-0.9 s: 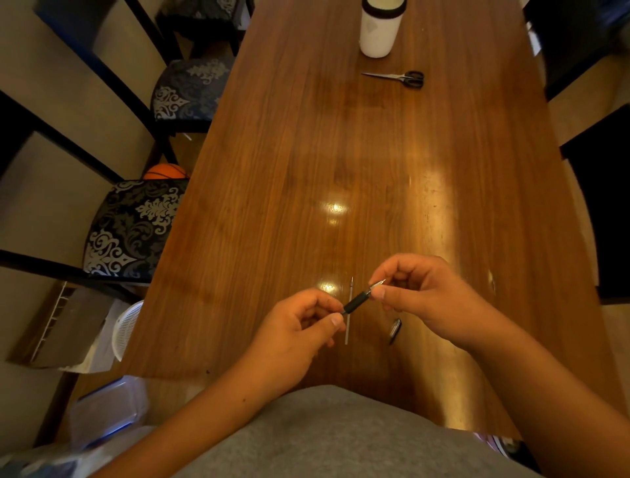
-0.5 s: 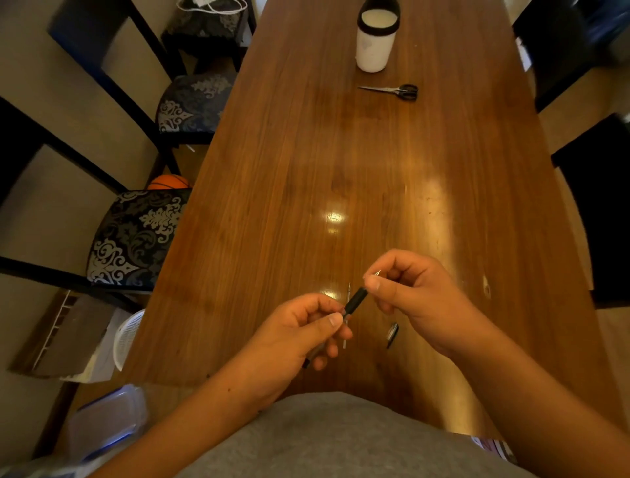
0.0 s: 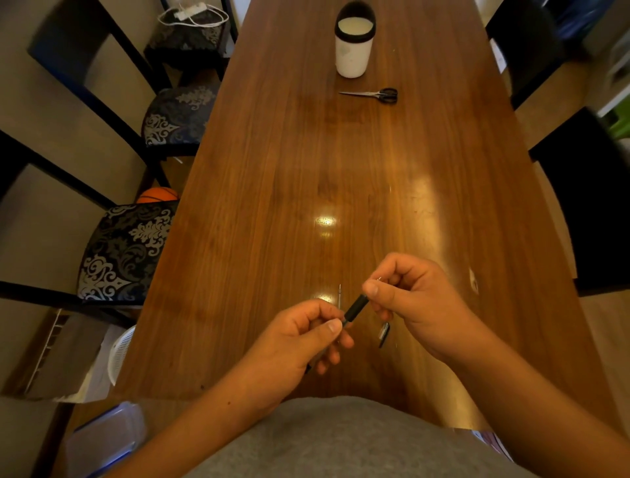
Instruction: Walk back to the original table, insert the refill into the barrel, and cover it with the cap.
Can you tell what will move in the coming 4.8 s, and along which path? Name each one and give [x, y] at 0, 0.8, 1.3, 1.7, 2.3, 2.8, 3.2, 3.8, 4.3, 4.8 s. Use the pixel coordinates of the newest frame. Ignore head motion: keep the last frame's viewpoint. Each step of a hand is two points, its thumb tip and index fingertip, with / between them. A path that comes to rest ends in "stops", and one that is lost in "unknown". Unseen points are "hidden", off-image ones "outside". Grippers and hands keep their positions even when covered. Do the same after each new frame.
black pen barrel with silver tip: [343, 322] [339, 318] [336, 318] [332, 312] [296, 331] [292, 333] [311, 318] [320, 320] [318, 319] [321, 325]
pen cap with black clip: [384, 333] [384, 333] [384, 333] [384, 333] [383, 335] [372, 323] [358, 284] [344, 296] [343, 288] [341, 298]
left hand: [340, 322]/[351, 325] [334, 315]/[350, 320] [330, 318]/[345, 322] [327, 315]/[336, 316] [297, 332]/[300, 333] [294, 334]/[297, 334] [310, 320]/[316, 317] [318, 322]/[325, 318] [319, 319]/[328, 322] [323, 327]/[333, 323]
right hand: [365, 287]/[367, 289] [364, 282]/[357, 287] [358, 284]/[356, 287] [355, 278]/[359, 290] [382, 319]/[394, 326] [372, 312]/[372, 309] [359, 272]/[358, 267] [347, 286]/[349, 280] [346, 276]/[346, 271] [344, 287]/[343, 279]

